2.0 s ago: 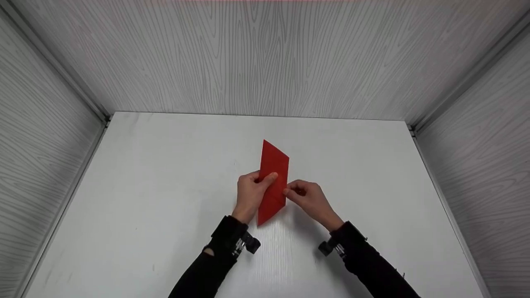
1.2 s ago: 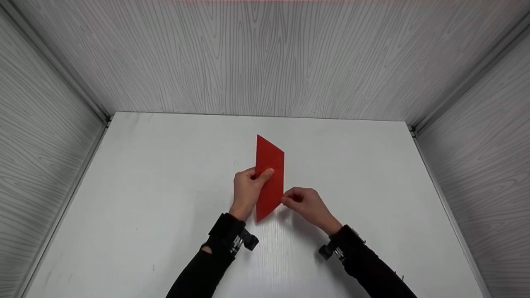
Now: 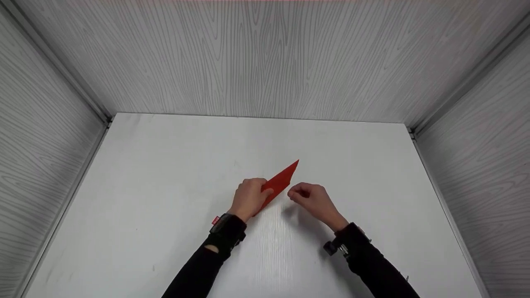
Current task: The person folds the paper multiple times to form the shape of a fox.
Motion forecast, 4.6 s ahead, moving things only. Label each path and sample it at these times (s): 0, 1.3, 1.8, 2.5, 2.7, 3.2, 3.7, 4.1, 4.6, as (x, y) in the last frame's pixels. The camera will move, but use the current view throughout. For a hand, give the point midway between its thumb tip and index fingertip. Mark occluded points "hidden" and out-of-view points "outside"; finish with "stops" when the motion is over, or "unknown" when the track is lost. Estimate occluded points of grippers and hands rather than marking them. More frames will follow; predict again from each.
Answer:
red folded paper: (276, 187) (276, 206) (277, 204) (276, 202) stops
left hand: (269, 186) (270, 194) (269, 197) (268, 201) (269, 201) stops
right hand: (285, 191) (285, 194) (290, 192) (298, 188) (304, 188) (306, 190) (306, 186) (301, 188) (296, 199)

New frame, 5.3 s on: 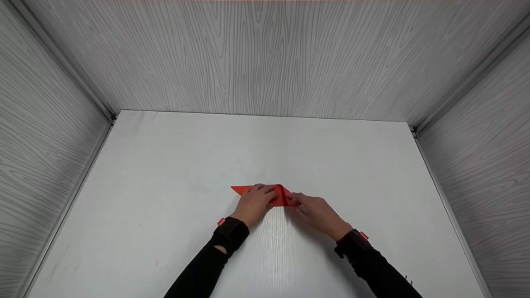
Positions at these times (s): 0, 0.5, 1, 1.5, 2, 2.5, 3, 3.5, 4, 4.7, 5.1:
right hand: (288, 200) (284, 207) (284, 210) (283, 211) (283, 214) (281, 218) (282, 221) (285, 223) (286, 201) (281, 183) (280, 184)

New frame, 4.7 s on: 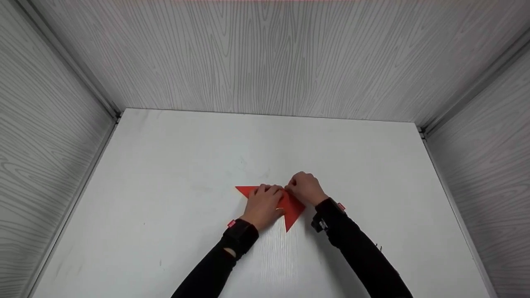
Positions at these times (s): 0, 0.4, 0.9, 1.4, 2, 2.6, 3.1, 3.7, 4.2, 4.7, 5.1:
right hand: (285, 184) (284, 185) (294, 189) (300, 195) (308, 201) (308, 201) (301, 199) (299, 198) (300, 198) (293, 191) (298, 195)

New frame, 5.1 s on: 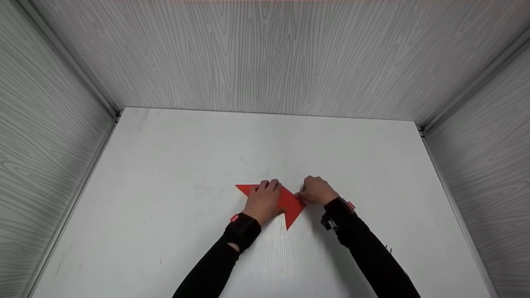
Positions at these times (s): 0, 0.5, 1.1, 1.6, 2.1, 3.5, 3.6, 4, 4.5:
left hand: (279, 193) (280, 193) (282, 193) (265, 188) (250, 186) (250, 187) (251, 187) (256, 187) (270, 192)
right hand: (298, 194) (306, 198) (286, 191) (289, 192) (293, 192) (290, 190) stops

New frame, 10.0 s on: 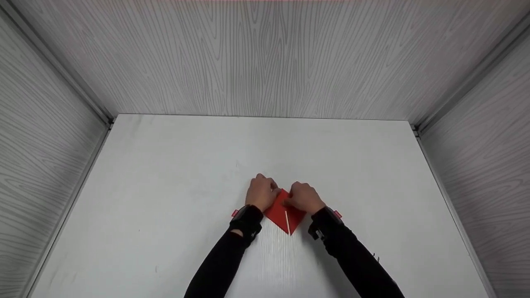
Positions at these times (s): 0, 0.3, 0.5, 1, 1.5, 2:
left hand: (274, 186) (274, 185) (274, 186) (273, 187) (266, 195) (259, 204)

